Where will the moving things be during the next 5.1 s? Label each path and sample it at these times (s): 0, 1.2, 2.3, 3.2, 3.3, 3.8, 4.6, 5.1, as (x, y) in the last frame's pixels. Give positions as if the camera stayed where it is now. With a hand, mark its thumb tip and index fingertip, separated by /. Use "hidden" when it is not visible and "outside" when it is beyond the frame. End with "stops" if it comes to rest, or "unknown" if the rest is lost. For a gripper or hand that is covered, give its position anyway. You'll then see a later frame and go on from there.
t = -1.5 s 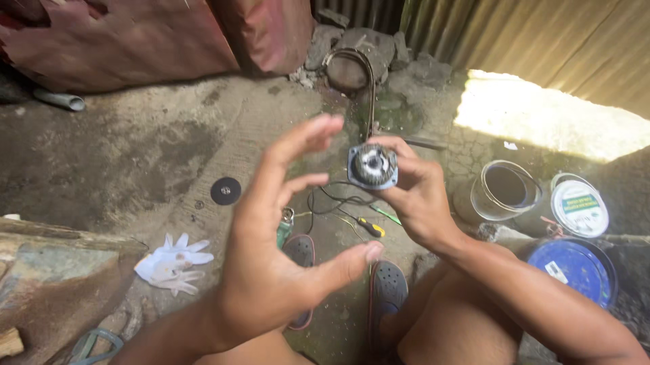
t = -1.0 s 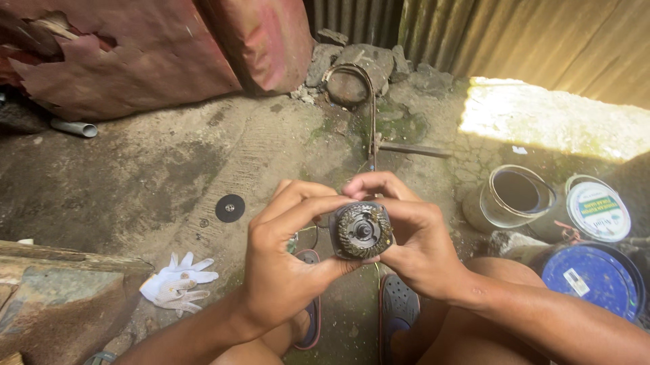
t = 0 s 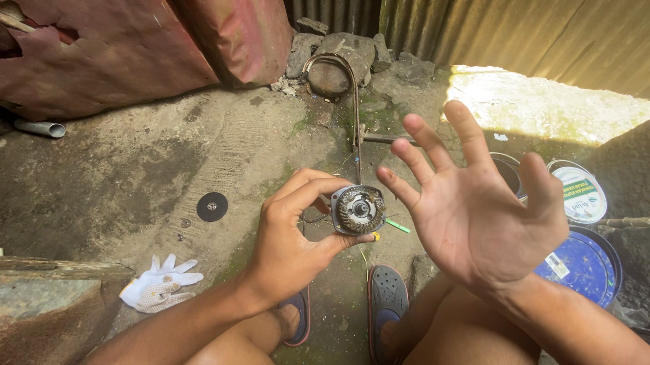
left hand: (367, 236)/(353, 187) (360, 227)/(350, 184) (358, 223)/(353, 177) (360, 235)/(356, 187) (362, 235)/(354, 187) (358, 229)/(349, 182) (363, 231)/(352, 184) (363, 239)/(354, 189)
right hand: (533, 163)/(451, 102) (533, 155)/(447, 93) (504, 197)/(443, 104) (510, 177)/(447, 98) (508, 156)/(437, 95) (510, 155)/(434, 93) (497, 200)/(448, 107) (500, 223)/(460, 115)

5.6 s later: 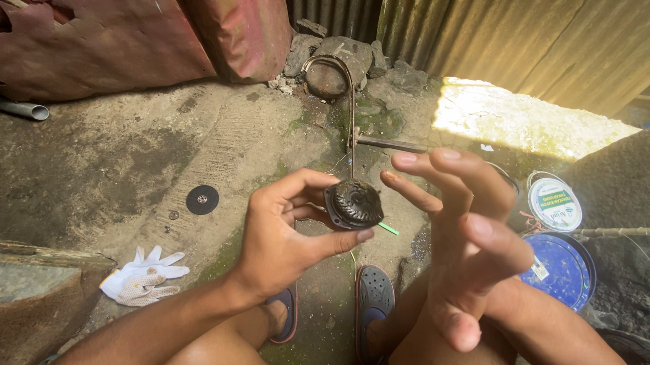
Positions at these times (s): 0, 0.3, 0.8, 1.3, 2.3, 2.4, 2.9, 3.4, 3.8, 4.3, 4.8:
bevel gear assembly with square metal flange: (353, 205) (348, 202) (360, 207) (357, 205) (365, 212) (363, 212) (360, 217) (339, 211) (359, 221) (375, 217) (373, 212)
left hand: (362, 237)/(349, 195) (361, 234)/(338, 204) (370, 226)/(345, 198) (362, 225)/(336, 199) (373, 229)/(344, 204) (374, 227)/(343, 204) (360, 238)/(331, 217) (355, 224)/(320, 204) (364, 239)/(333, 215) (373, 234)/(340, 206) (376, 233)/(345, 206)
right hand: (477, 345)/(476, 219) (450, 346)/(458, 229) (433, 344)/(442, 234) (425, 356)/(436, 244) (429, 346)/(455, 233) (422, 350)/(450, 239) (382, 338)/(407, 255) (392, 290)/(445, 259) (508, 220)/(509, 99) (551, 195)/(495, 83) (567, 195)/(499, 94)

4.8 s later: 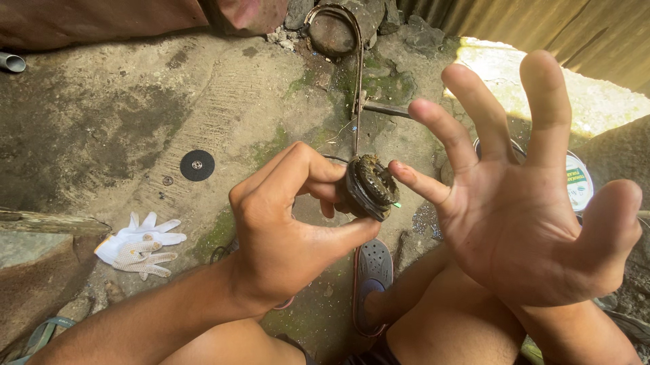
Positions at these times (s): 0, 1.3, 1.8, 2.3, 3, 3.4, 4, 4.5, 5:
bevel gear assembly with square metal flange: (371, 187) (388, 219) (388, 220) (387, 223) (388, 226) (391, 230) (385, 231) (387, 231) (369, 216)
left hand: (372, 209)/(340, 179) (388, 239)/(374, 202) (383, 239)/(369, 204) (376, 241)/(369, 208) (384, 246)/(370, 204) (384, 253)/(370, 212) (380, 252)/(368, 211) (376, 256)/(368, 212) (363, 235)/(348, 196)
right hand: (630, 197)/(541, 51) (630, 292)/(619, 91) (599, 341)/(627, 136) (589, 349)/(618, 150) (609, 309)/(615, 122) (566, 354)/(609, 170) (536, 349)/(607, 179) (497, 352)/(586, 227) (610, 254)/(597, 106)

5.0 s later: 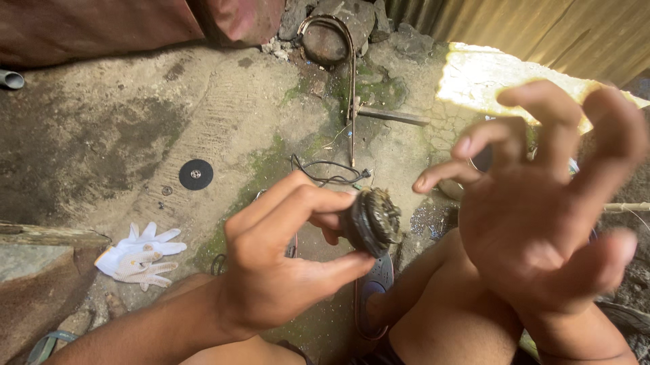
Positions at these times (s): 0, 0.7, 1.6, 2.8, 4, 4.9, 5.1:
bevel gear assembly with square metal flange: (371, 221) (395, 207) (376, 193) (269, 193) (275, 196) (269, 195) (266, 195)
green and black angle grinder: (254, 231) (254, 231) (254, 231) (254, 231) (254, 231) (259, 228) (261, 212)
left hand: (365, 240)/(350, 200) (381, 231)/(371, 171) (367, 206)/(359, 147) (275, 211)/(269, 204) (280, 212)/(266, 206) (277, 214)/(267, 202) (276, 221)/(255, 199)
right hand: (620, 255)/(599, 108) outside/(536, 68) (464, 177)/(450, 123) (351, 257)/(341, 250) (347, 249)/(340, 246) stops

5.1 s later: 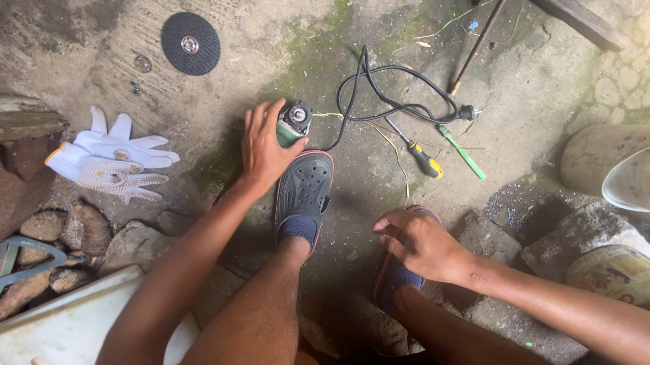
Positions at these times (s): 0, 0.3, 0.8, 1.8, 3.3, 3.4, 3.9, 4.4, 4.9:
green and black angle grinder: (284, 137) (279, 147) (267, 161) stops
left hand: (303, 140)/(280, 98) (299, 156)/(268, 125) (219, 109)/(195, 90) (174, 100)/(169, 91) (336, 254)/(341, 245) (334, 254)/(339, 243) (335, 248)/(337, 238) (348, 260)/(342, 248) (347, 260)/(342, 251)
right hand: (383, 242)/(378, 229) (378, 241)/(374, 229) (384, 242)/(378, 230) (380, 255)/(368, 239) (352, 345)/(349, 323) (354, 343)/(350, 322) (354, 337)/(350, 316) (354, 331)/(351, 313) (354, 330)/(353, 313)

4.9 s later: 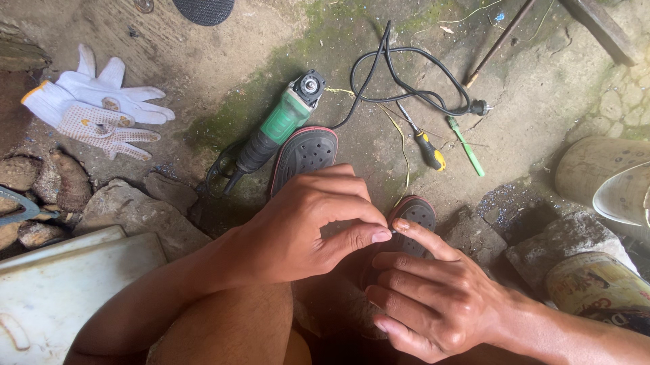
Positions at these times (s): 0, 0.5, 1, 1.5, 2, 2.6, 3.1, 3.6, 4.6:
small dark screw: (393, 231) (390, 216) (402, 209) (398, 204) (400, 203) (406, 200) (410, 206) (406, 212) (406, 205)
left hand: (385, 239)/(381, 230) (386, 228)/(381, 211) (386, 214)/(394, 205) (385, 218)/(388, 202) (381, 218)/(388, 200) (383, 221)/(390, 198) (388, 225)/(393, 208) (400, 225)/(396, 211) (389, 211)/(393, 198)
right hand: (378, 311)/(376, 294) (383, 324)/(383, 311) (373, 313)/(368, 288) (367, 305)/(373, 284) (367, 303)/(373, 283) (381, 323)/(373, 300) (390, 340)/(381, 320) (394, 339)/(385, 321) (492, 322)/(437, 337)

